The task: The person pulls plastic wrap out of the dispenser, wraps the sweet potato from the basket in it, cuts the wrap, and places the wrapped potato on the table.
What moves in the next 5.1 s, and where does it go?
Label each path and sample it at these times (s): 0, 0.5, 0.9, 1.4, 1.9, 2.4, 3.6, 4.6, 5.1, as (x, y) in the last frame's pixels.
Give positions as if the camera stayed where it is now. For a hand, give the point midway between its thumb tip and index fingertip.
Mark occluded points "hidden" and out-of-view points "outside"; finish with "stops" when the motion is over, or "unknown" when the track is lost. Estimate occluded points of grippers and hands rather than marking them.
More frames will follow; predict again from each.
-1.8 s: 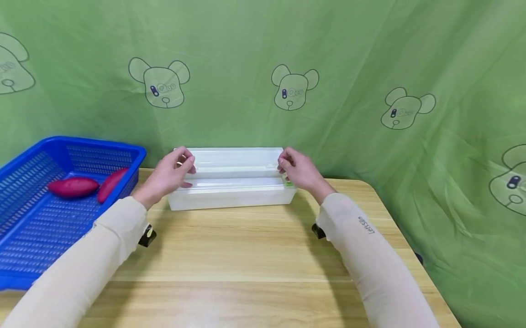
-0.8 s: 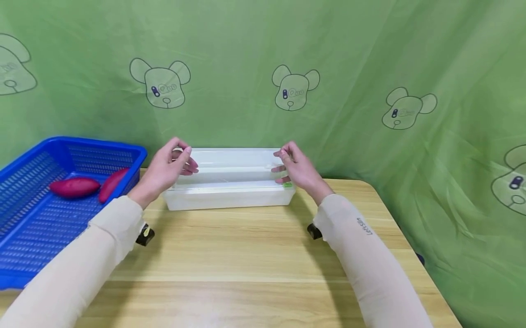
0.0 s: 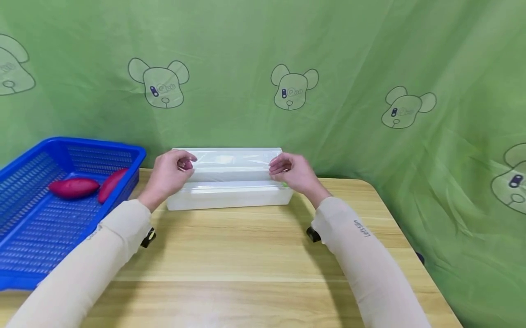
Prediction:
clear plastic wrap sheet: (233, 168) (233, 169) (233, 167) (233, 164) (234, 162) (233, 159) (230, 156) stops
left hand: (207, 165) (205, 167) (207, 166) (208, 159) (209, 158) (208, 156) (206, 152) (203, 149) (201, 147)
right hand: (283, 172) (284, 168) (285, 163) (287, 158) (287, 155) (288, 152) (284, 158) stops

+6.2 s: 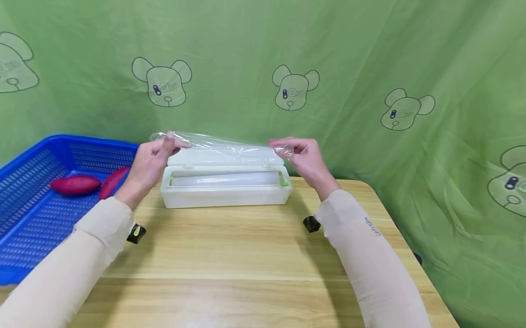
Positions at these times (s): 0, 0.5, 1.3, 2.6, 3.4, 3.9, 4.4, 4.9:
clear plastic wrap sheet: (224, 151) (223, 149) (219, 144) (226, 153) (231, 237) (226, 263) (225, 259) (224, 257)
left hand: (197, 141) (195, 138) (188, 134) (190, 144) (193, 235) (189, 267) (180, 259) (174, 243)
right hand: (286, 149) (287, 147) (288, 143) (293, 151) (298, 236) (307, 248) (303, 240) (298, 242)

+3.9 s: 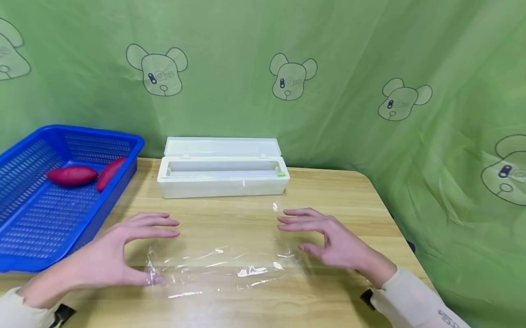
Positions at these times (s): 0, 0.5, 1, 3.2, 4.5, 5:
purple sweet potato: (110, 173) (110, 173) (110, 173) hidden (92, 159) (146, 154)
left hand: (187, 255) (178, 247) (172, 232) unknown
right hand: (303, 237) (300, 229) (294, 230) (286, 262) (284, 256) (284, 256)

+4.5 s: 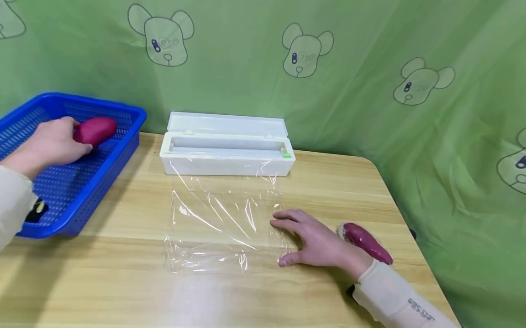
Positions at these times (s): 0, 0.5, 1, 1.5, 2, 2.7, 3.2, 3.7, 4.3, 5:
clear plastic wrap sheet: (227, 224) (227, 224) (227, 226) (227, 226) (228, 226) (228, 226) (227, 223) (227, 219) (227, 213) (229, 206)
purple sweet potato: (92, 132) (148, 128) (228, 195) (235, 226) (235, 222) (234, 222) (234, 222) (234, 222) (234, 222) (236, 212)
left hand: (97, 133) (153, 129) (234, 194) (244, 224) (233, 222) (191, 238) (192, 237) (191, 227) (191, 222) (192, 214)

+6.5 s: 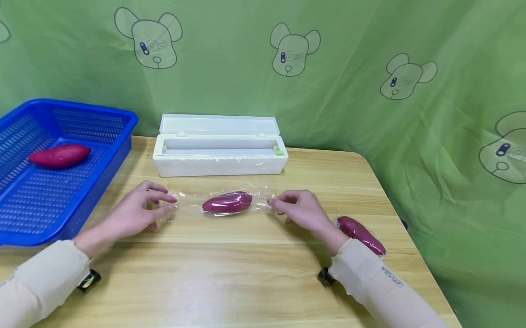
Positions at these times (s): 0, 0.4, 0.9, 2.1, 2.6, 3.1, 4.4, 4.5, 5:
clear plastic wrap sheet: (222, 199) (222, 200) (222, 203) (222, 198) (221, 192) (223, 185) (221, 175) stops
purple sweet potato: (228, 203) (228, 204) (228, 212) (229, 202) (227, 194) (229, 187) (227, 177) stops
left hand: (190, 204) (192, 202) (193, 209) (192, 206) (191, 201) (192, 189) (190, 173) (188, 173) (175, 161)
right hand: (283, 202) (283, 204) (283, 201) (277, 206) (280, 194) (280, 179) (288, 168) (290, 166) (290, 158)

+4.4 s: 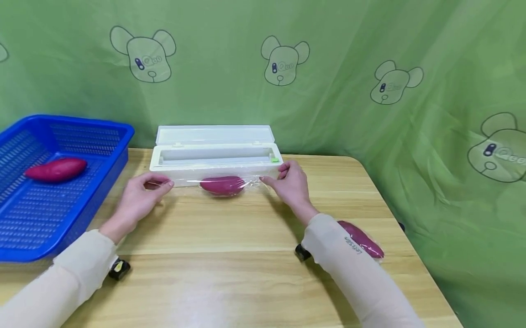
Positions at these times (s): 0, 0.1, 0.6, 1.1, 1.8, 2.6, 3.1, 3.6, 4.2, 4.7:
left hand: (186, 182) (184, 182) (172, 170) (178, 167) (178, 165) (177, 162) (176, 162) (175, 162) (172, 166) (173, 166)
right hand: (283, 174) (285, 172) (285, 164) stops

